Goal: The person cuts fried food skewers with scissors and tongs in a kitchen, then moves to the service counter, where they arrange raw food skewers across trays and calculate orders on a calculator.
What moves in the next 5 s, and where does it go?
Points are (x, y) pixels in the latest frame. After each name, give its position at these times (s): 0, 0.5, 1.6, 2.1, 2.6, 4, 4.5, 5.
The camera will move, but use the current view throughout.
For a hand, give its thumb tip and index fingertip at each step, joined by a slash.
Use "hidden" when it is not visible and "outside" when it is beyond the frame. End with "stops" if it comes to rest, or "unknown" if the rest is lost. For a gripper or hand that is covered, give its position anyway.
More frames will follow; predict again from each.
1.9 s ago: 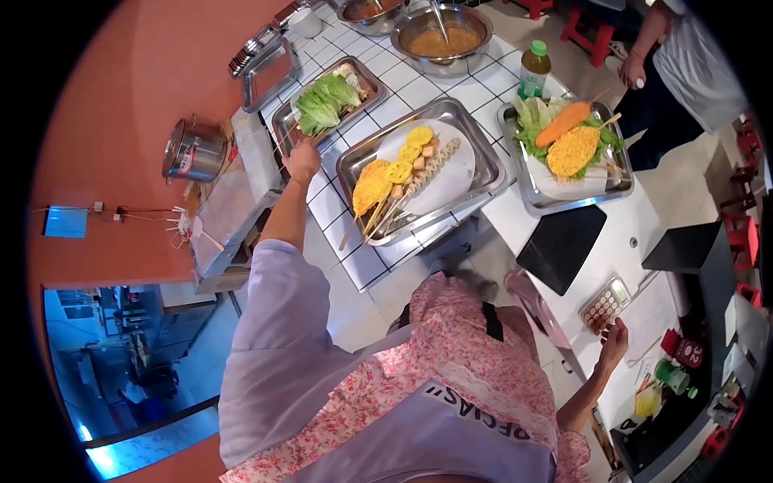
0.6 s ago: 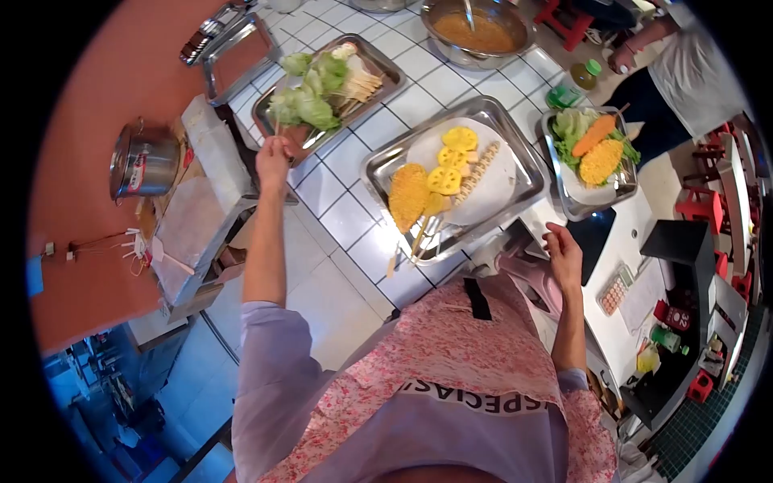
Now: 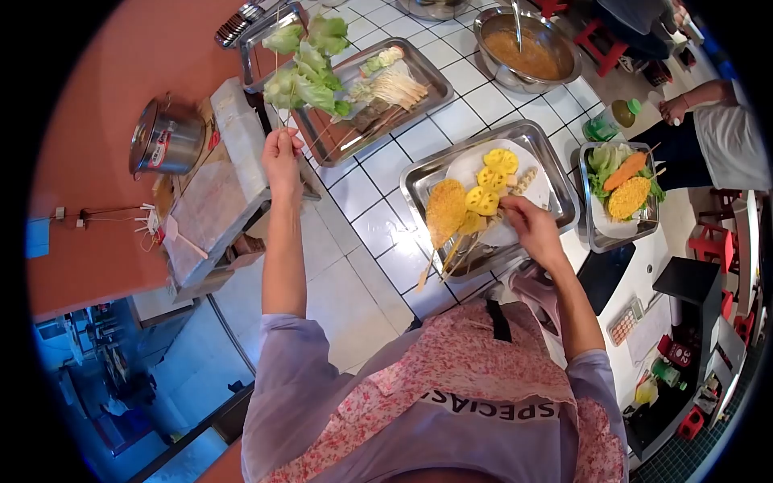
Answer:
bunch of green lettuce skewers: (307, 70) (324, 100) (343, 101) (350, 99) (352, 100) (390, 94) (381, 93) (381, 93)
left hand: (285, 131)/(296, 133) (297, 137)/(300, 140) (325, 129)/(330, 132) (329, 128)/(335, 132) (336, 135)/(337, 134) (385, 137)/(376, 136) (366, 158)/(347, 150) (362, 226)/(340, 229)
right hand: (512, 214)/(508, 203) (447, 224)/(441, 214) (523, 268)/(520, 256) (573, 284)/(572, 274) (621, 336)/(620, 329) (627, 352)/(628, 346) (635, 359)/(641, 355) (626, 356)/(639, 350)

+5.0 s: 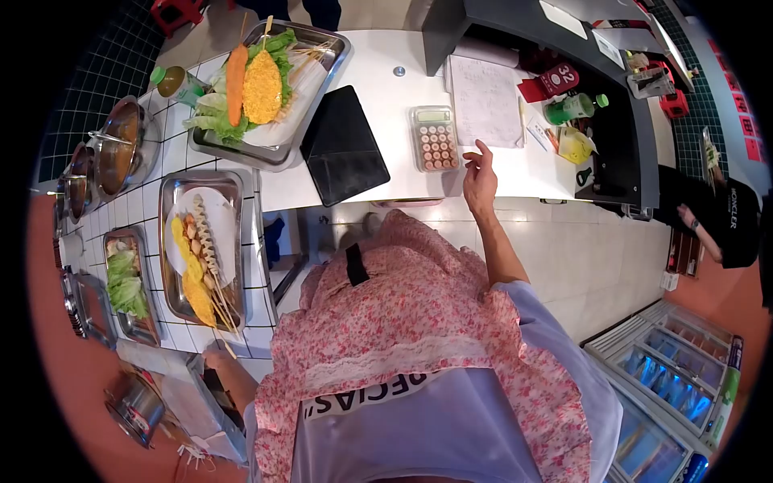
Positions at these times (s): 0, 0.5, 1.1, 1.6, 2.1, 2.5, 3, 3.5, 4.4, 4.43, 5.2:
yellow lotus root and tofu cube skewers: (186, 249) (186, 249) (186, 249) (186, 249) (186, 249) (186, 249) (186, 249) (186, 249) (185, 254) (185, 254) (169, 267)
left hand: (209, 341)/(207, 355) (205, 353)/(217, 360) (204, 358)/(217, 362) (206, 358)/(213, 359) (212, 350)/(216, 352) (206, 353)/(216, 347) (207, 354)/(213, 355) (201, 354)/(204, 356) (213, 312)/(217, 312) (212, 312)/(217, 311) (206, 309)/(209, 306)
right hand: (474, 166)/(479, 144) (470, 176)/(464, 149) (462, 172)/(454, 157) (446, 164)/(442, 155) (449, 162)/(447, 150) (453, 172)/(446, 157) (435, 159)/(427, 152) (421, 157)/(418, 144) (218, 303)/(216, 302) (217, 303)/(216, 302) (221, 285)/(225, 288)

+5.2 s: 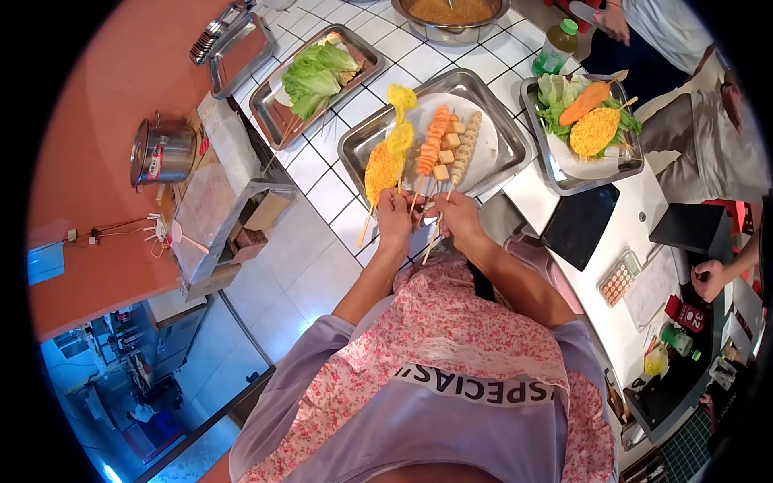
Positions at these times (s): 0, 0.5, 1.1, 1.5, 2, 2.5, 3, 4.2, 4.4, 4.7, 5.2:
yellow lotus root and tofu cube skewers: (401, 124) (433, 134) (427, 120) (351, 123) (334, 130) (333, 128) (340, 118) (414, 98) (414, 98) (417, 99) (350, 131)
left hand: (401, 194)/(407, 195) (415, 198)/(419, 201) (413, 195)/(415, 194) (356, 202)/(360, 201) (339, 207)/(345, 205) (337, 204)/(342, 202) (345, 203)/(345, 197) (422, 203)/(424, 209) (423, 204)/(425, 210) (425, 205)/(428, 210) (373, 211)/(378, 213)
right hand: (437, 197)/(435, 202) (436, 201)/(438, 207) (445, 202)/(446, 208) (459, 212)/(473, 206) (453, 205)/(453, 203) (421, 211)/(424, 210) (511, 233)/(509, 223) (632, 306)/(651, 292) (625, 308)/(643, 294) (619, 303)/(633, 286) (624, 317)/(647, 308)

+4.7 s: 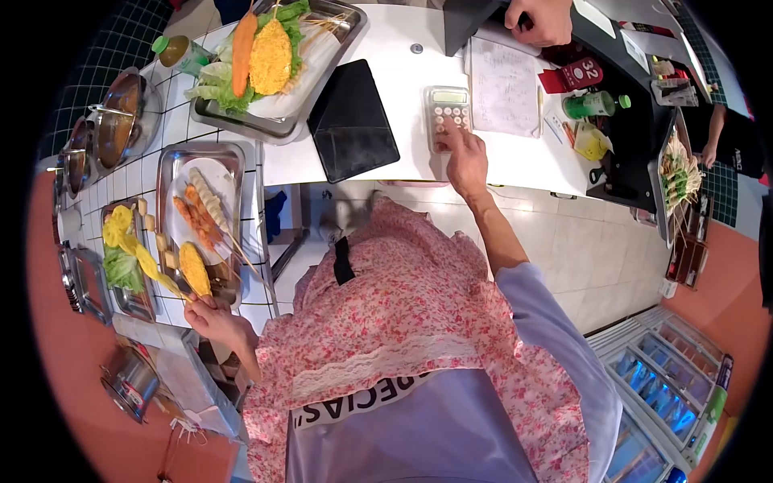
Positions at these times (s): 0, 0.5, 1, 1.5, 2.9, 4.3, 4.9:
yellow lotus root and tofu cube skewers: (133, 245) (132, 309) (145, 312) (144, 289) (141, 271) stops
left hand: (191, 299)/(197, 298) (183, 331)/(186, 328) (195, 336)/(197, 332) (196, 328)/(198, 322) (195, 316)/(196, 312) stops
right hand: (461, 148)/(453, 119) (485, 152)/(496, 120) (478, 157)/(491, 126) (489, 170)/(506, 141) (485, 158)/(493, 126) (485, 162)/(493, 130) (485, 144)/(494, 113)

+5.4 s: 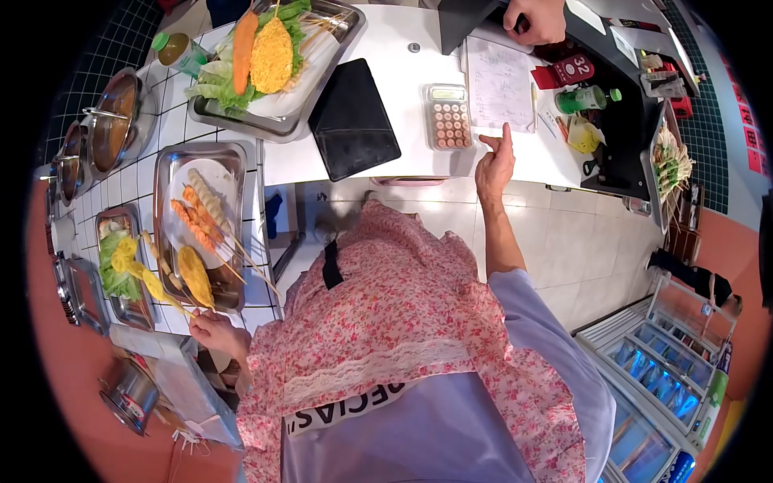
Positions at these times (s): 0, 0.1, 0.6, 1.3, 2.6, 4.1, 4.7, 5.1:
bunch of green lettuce skewers: (116, 267) (116, 267) (116, 267) (116, 267) (109, 292) (110, 366) stops
yellow lotus root and tofu cube skewers: (138, 268) (137, 268) (141, 272) (202, 212) (190, 203) stops
left hand: (195, 317)/(196, 313) (195, 317)/(197, 313) (198, 318)/(198, 312) (227, 273)/(228, 274) (125, 319)/(126, 313) (127, 369)/(128, 365) stops
right hand: (493, 154)/(507, 125) (491, 155)/(502, 126) (489, 156)/(499, 126) (287, 157)/(258, 129) (123, 302)/(125, 301) (138, 324)/(135, 326) (128, 286)/(126, 286) (119, 281)/(115, 281)

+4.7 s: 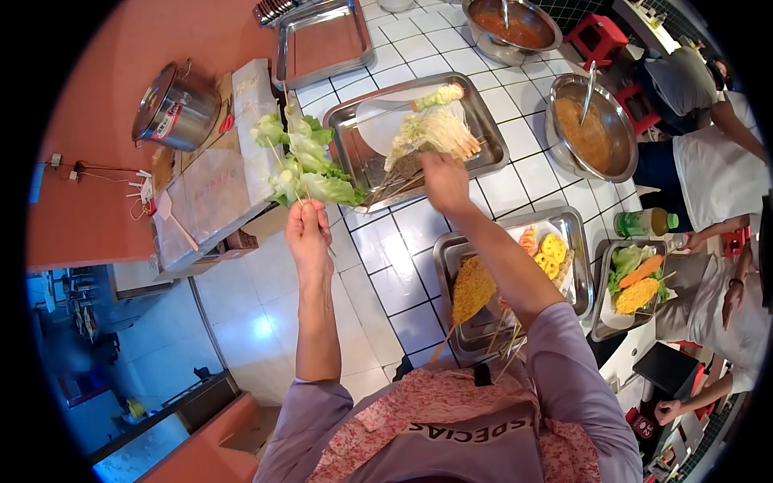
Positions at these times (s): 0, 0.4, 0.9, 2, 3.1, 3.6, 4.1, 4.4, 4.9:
bunch of green lettuce skewers: (304, 161) (296, 157) (397, 126) (546, 249) stops
left hand: (309, 202)/(319, 206) (308, 202)/(319, 208) (390, 174)/(391, 175) (463, 296)/(452, 278) (527, 343)/(525, 326) (525, 348)/(524, 332) (523, 349)/(522, 332) (526, 346)/(524, 331) (531, 346)/(530, 328)
right hand: (427, 173)/(422, 166) (429, 154)/(424, 143) (458, 249)/(446, 230) (588, 433)/(597, 426) (595, 434)/(604, 430) (596, 422)/(603, 418) (599, 426)/(606, 422) (600, 426)/(606, 422) (599, 434)/(611, 429)

